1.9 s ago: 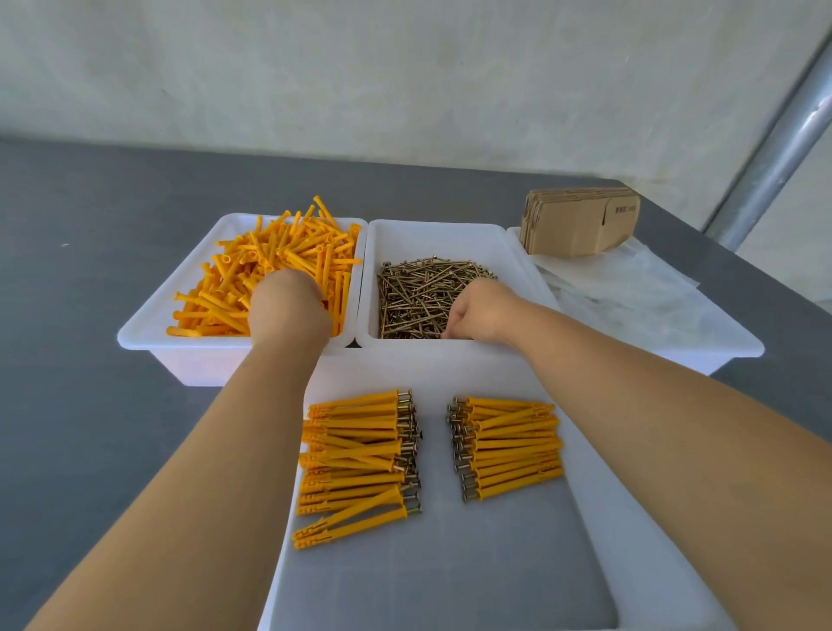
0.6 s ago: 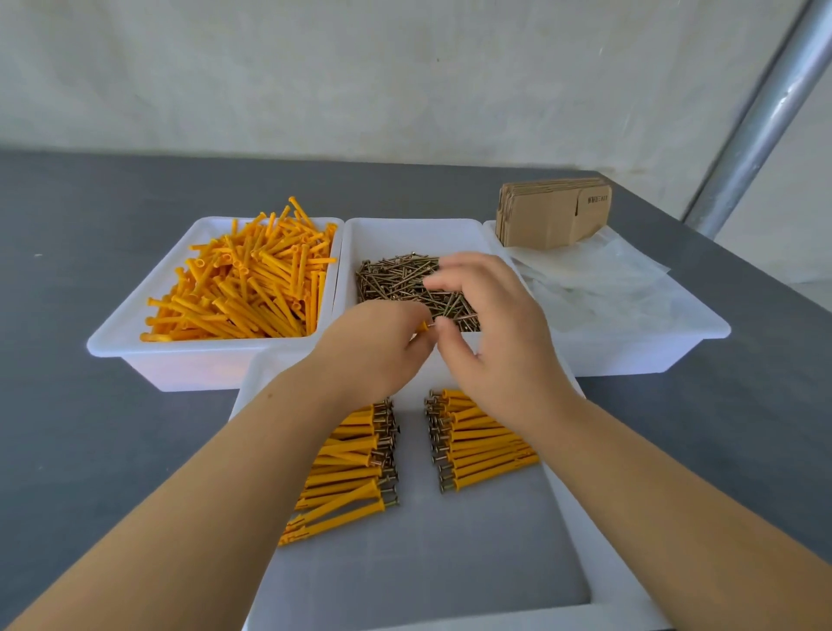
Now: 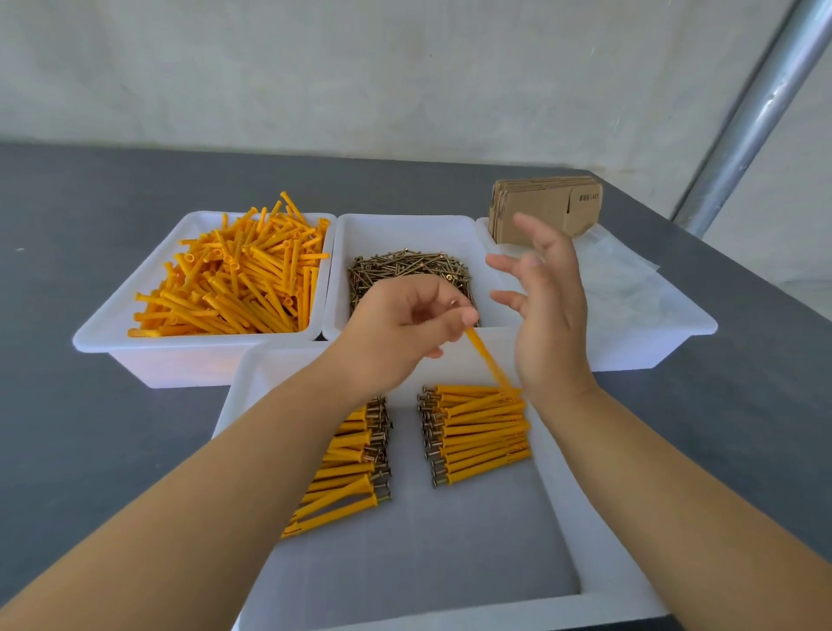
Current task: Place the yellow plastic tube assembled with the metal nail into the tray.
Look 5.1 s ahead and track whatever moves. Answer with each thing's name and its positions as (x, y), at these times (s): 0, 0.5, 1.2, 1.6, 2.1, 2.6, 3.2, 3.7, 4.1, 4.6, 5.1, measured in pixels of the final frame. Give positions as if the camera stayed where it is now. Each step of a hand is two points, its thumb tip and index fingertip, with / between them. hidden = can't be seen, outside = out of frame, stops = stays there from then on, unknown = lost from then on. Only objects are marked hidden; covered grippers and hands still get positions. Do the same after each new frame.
yellow plastic tube: (489, 359) (490, 385) (478, 389) hidden hidden hidden hidden hidden hidden hidden hidden
yellow plastic tube: hidden hidden hidden hidden hidden (258, 252) (317, 310) (376, 368) (437, 372) (496, 388) (477, 385)
metal nail: hidden hidden hidden hidden hidden (447, 281) (451, 286) (449, 290) (439, 306) hidden hidden
left hand: (471, 313)/(468, 323) (454, 366)/(458, 367) (284, 314)/(285, 309) (289, 317)/(288, 319) (292, 311)/(292, 324) (271, 286)/(259, 234) (410, 300)/(422, 300) (426, 311)/(435, 303) (445, 319)/(449, 296) (462, 369)/(465, 379) (412, 284)/(401, 298)
right hand: (529, 255)/(515, 216) (540, 252)/(525, 225) (451, 306)/(434, 287) (433, 338)/(432, 330) (421, 322)/(421, 321) (464, 257)/(465, 239) (491, 253)/(496, 245) (472, 258)/(475, 253) (509, 238)/(490, 238) (524, 247)/(506, 245) (471, 283)/(470, 278)

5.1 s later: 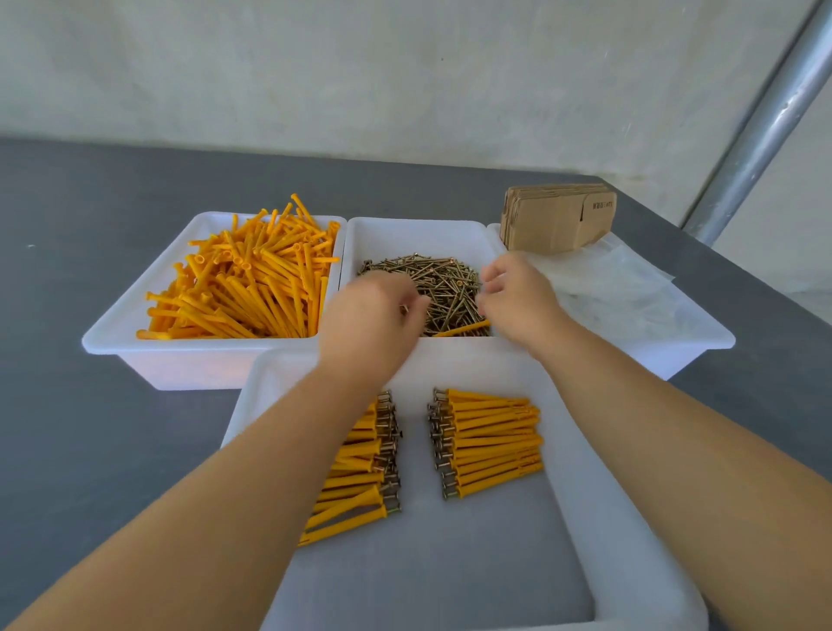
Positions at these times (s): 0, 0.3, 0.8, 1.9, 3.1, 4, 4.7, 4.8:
yellow plastic tube: (463, 329) (442, 332) (390, 275) (399, 288) (480, 380) (526, 405) hidden hidden
metal nail: hidden hidden hidden (471, 276) (448, 332) hidden hidden hidden
left hand: (424, 292)/(412, 305) (354, 279)/(359, 279) (390, 279)/(396, 236) (406, 283)/(420, 291) (461, 344)/(460, 347) (463, 403)/(465, 408) (297, 329)/(295, 331) (298, 326)/(299, 334)
right hand: (483, 292)/(481, 286) (458, 326)/(462, 322) (395, 296)/(375, 287) (473, 263)/(491, 236) (523, 232)/(487, 246) (504, 262)/(483, 265) (388, 327)/(376, 313) (387, 331)/(381, 320)

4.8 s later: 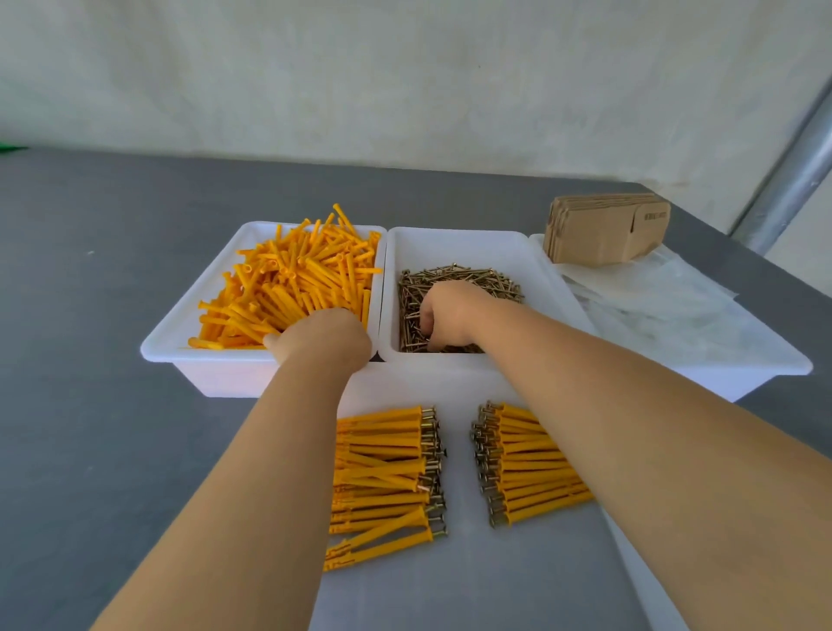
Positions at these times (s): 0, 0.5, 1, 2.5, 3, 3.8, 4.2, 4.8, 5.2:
yellow plastic tube: hidden hidden (370, 242) (513, 380) (559, 414) (542, 435) stops
metal nail: hidden (453, 309) (525, 285) (493, 326) hidden hidden hidden hidden hidden
yellow plastic tube: hidden hidden hidden hidden hidden hidden hidden (374, 267) (454, 300)
metal nail: hidden hidden hidden hidden hidden hidden hidden (490, 316) (488, 295)
left hand: (342, 337)/(343, 345) (338, 329)/(342, 340) (369, 281)/(374, 204) (505, 342)/(521, 321) (512, 388)/(531, 394) (384, 282)/(379, 289) (360, 310)/(365, 327) (369, 274)/(378, 248) (467, 296)/(473, 298)
right hand: (431, 344)/(424, 332) (464, 311)/(466, 322) (527, 285)/(544, 248) (594, 254)/(578, 238) (596, 260)/(583, 247) (538, 300)/(517, 290) (481, 345)/(461, 334) (492, 300)/(500, 278) (503, 303)/(479, 291)

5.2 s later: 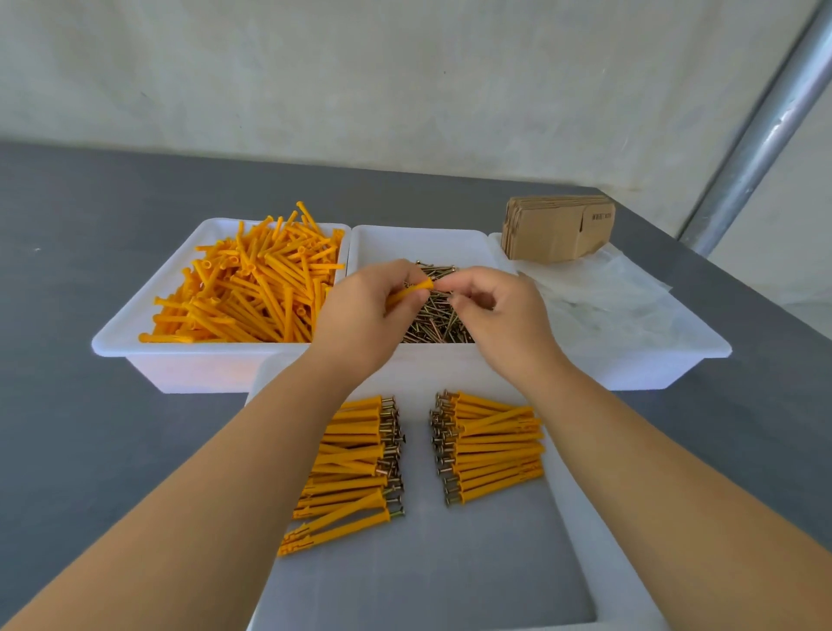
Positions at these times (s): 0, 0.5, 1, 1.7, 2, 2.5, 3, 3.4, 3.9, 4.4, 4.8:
yellow plastic tube: (410, 291) (417, 314) (421, 314) (331, 411) (338, 406) (338, 406) (338, 406) (338, 406) hidden hidden hidden
metal nail: (441, 286) (449, 307) (442, 311) (382, 401) hidden hidden hidden hidden hidden hidden hidden
yellow plastic tube: hidden hidden hidden hidden hidden hidden (314, 295) (346, 335) (388, 387) (428, 391) (418, 375)
metal nail: hidden hidden hidden hidden hidden hidden hidden (461, 304) (476, 297) (475, 302) (431, 297)
left hand: (421, 287)/(427, 289) (436, 311)/(435, 325) (399, 297)/(426, 301) (294, 306)/(298, 314) (305, 319)/(300, 333) (289, 303)/(304, 295) (333, 299)/(291, 218) (356, 271)/(378, 264) (429, 322)/(441, 318) (463, 345)/(465, 325) (424, 308)/(423, 286)
right hand: (455, 294)/(431, 282) (451, 310)/(437, 289) (436, 311)/(422, 294) (371, 397)/(365, 387) (422, 313)/(414, 325) (436, 334)/(430, 331) (452, 320)/(448, 317) (493, 312)/(484, 315) (482, 255)/(479, 249) (504, 254)/(498, 248) (436, 287)/(430, 285)

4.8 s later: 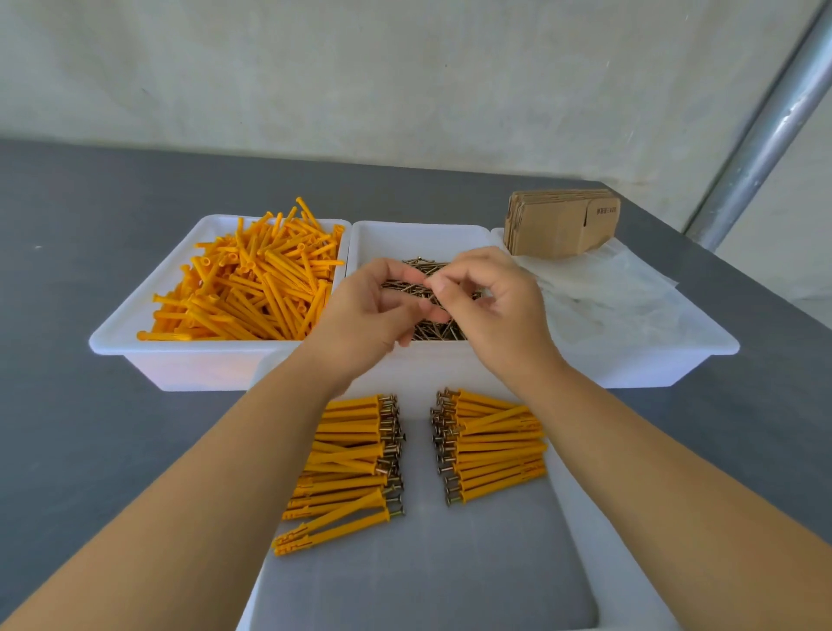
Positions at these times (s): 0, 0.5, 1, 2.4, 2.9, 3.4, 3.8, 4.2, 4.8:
yellow plastic tube: (418, 373) (405, 353) (415, 361) (507, 485) stops
yellow plastic tube: hidden hidden hidden hidden (303, 279) (370, 247) (427, 295) (438, 337) (412, 377)
metal nail: hidden hidden hidden hidden hidden (468, 283) (470, 291) (484, 305) (486, 300)
left hand: (423, 304)/(423, 282) (426, 308)/(433, 286) (422, 320)/(426, 282) (307, 321)/(293, 325) (307, 272)/(301, 262) (363, 257)/(372, 255) (398, 280)/(429, 285) (453, 340)/(480, 324) (453, 327)/(473, 359)
right hand: (436, 284)/(429, 282) (429, 299)/(438, 289) (420, 302)/(419, 286) (445, 345)/(447, 338) (449, 334)/(450, 328) (493, 267)/(477, 271) (474, 271)/(472, 272) (496, 272)/(506, 251) (514, 266)/(525, 254)

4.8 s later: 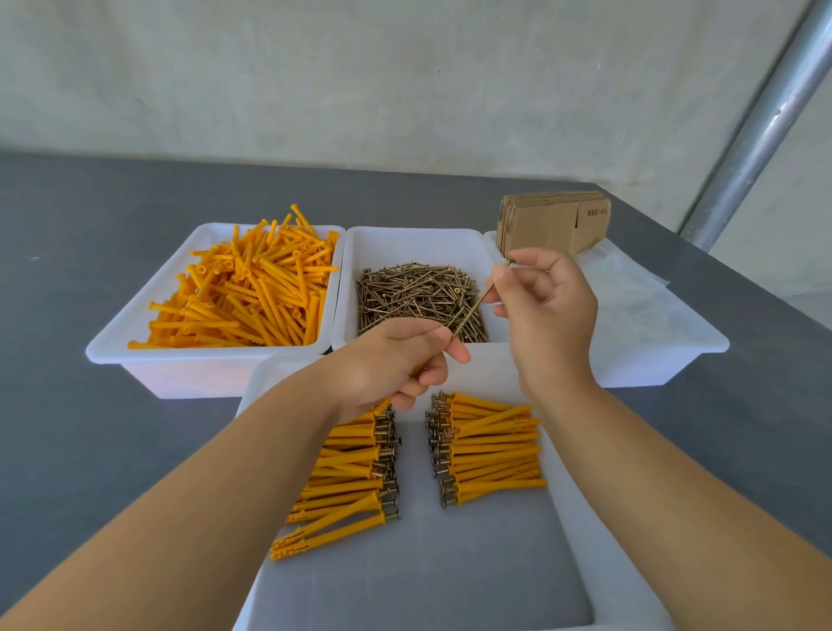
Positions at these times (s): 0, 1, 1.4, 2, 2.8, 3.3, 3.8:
yellow plastic tube: (406, 380) (410, 371) (453, 388) (525, 499) (504, 504) stops
metal nail: (477, 303) (474, 296) (451, 327) (450, 413) (449, 512) stops
left hand: (444, 330)/(464, 361) (442, 325)/(463, 353) (463, 352)/(470, 357) (490, 480)/(485, 477) (301, 280)/(307, 268) (297, 327)/(301, 340) (302, 282)/(276, 257)
right hand: (502, 269)/(513, 257) (500, 268)/(512, 257) (521, 254)/(495, 258) (511, 271)/(495, 273) (455, 307)/(444, 296) (445, 345)/(444, 348) (448, 324)/(442, 329)

